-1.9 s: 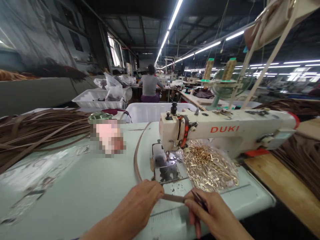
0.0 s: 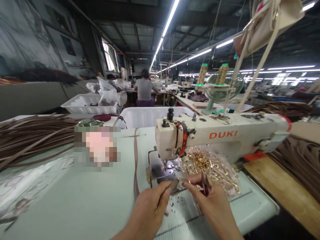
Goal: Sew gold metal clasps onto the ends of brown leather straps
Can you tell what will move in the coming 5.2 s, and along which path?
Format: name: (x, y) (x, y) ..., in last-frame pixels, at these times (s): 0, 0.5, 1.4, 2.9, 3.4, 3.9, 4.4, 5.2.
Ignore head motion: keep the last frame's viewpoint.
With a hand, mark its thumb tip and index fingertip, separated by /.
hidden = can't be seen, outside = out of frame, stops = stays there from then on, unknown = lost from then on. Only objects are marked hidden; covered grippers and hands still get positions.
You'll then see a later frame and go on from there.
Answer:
brown leather strap: (136, 173) (132, 176) (135, 176) (147, 157) (154, 158) (164, 169) (165, 168) (166, 166)
gold metal clasp: (182, 181) (176, 189) (178, 197) hidden (173, 188) (171, 187) (168, 178) (168, 177)
dark thread snips: (205, 185) (193, 199) (191, 194) hidden hidden hidden hidden hidden
left hand: (171, 189)/(176, 185) (168, 191)/(171, 191) (172, 197)/(172, 203) (164, 179)/(169, 180) (164, 182)/(170, 181) (166, 177)/(169, 180) (162, 174)/(167, 172) (164, 172)/(167, 170)
right hand: (187, 182)/(187, 185) (182, 194)/(183, 199) (178, 202)/(181, 201) (178, 179)/(169, 184) (185, 176)/(174, 173) (182, 180)/(173, 179) (177, 175)/(172, 177) (177, 173)/(172, 173)

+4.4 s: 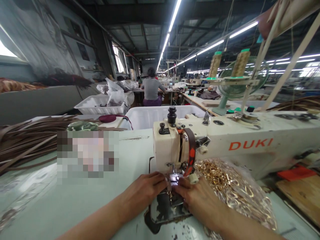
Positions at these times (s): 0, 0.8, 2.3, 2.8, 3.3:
brown leather strap: (167, 181) (168, 180) (158, 155) (160, 146) (153, 149)
gold metal clasp: (170, 195) (170, 195) hidden (172, 184) hidden
left hand: (164, 189)/(170, 188) (164, 190)/(170, 186) (164, 187)/(162, 188) (164, 181)/(166, 172) (163, 179)/(166, 175)

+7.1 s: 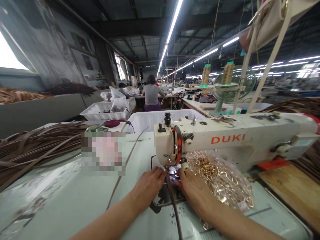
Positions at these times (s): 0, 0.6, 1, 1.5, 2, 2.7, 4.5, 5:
brown leather strap: (173, 200) (172, 203) (172, 203) (173, 199) (168, 189) (170, 189) (168, 195) (168, 192)
dark thread snips: hidden hidden (184, 179) (176, 175) hidden hidden hidden hidden
left hand: (160, 179)/(169, 177) (163, 176)/(166, 177) (161, 195)/(164, 187) (169, 181)/(167, 177) (168, 175)/(168, 173) (171, 173)/(167, 175) (126, 234)/(130, 210) (123, 223)/(131, 196)
right hand: (177, 179)/(175, 174) (176, 177)/(170, 173) (183, 181)/(182, 180) (183, 185)/(171, 181) (169, 200)/(170, 198) (174, 198)/(174, 201) (193, 214)/(169, 212) (192, 214)/(168, 211)

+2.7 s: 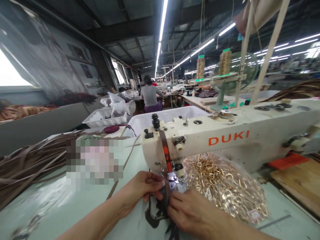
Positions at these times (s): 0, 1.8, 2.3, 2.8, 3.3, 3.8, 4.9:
brown leather strap: (166, 200) (164, 208) (164, 205) (173, 237) (168, 212) (167, 214) (173, 227)
left hand: (168, 182)/(164, 183) outside/(124, 226) outside/(124, 211) outside (170, 227)/(168, 195) stops
right hand: (173, 210)/(173, 213) (195, 229)/(168, 227) (194, 229)/(167, 225) (199, 234)/(166, 225) (199, 235)/(169, 223) (199, 235)/(168, 224) outside/(188, 230)

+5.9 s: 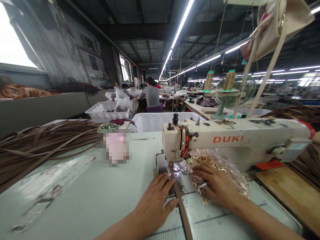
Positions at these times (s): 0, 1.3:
dark thread snips: (203, 185) (195, 183)
left hand: (176, 201)/(175, 180) (180, 219)/(175, 180)

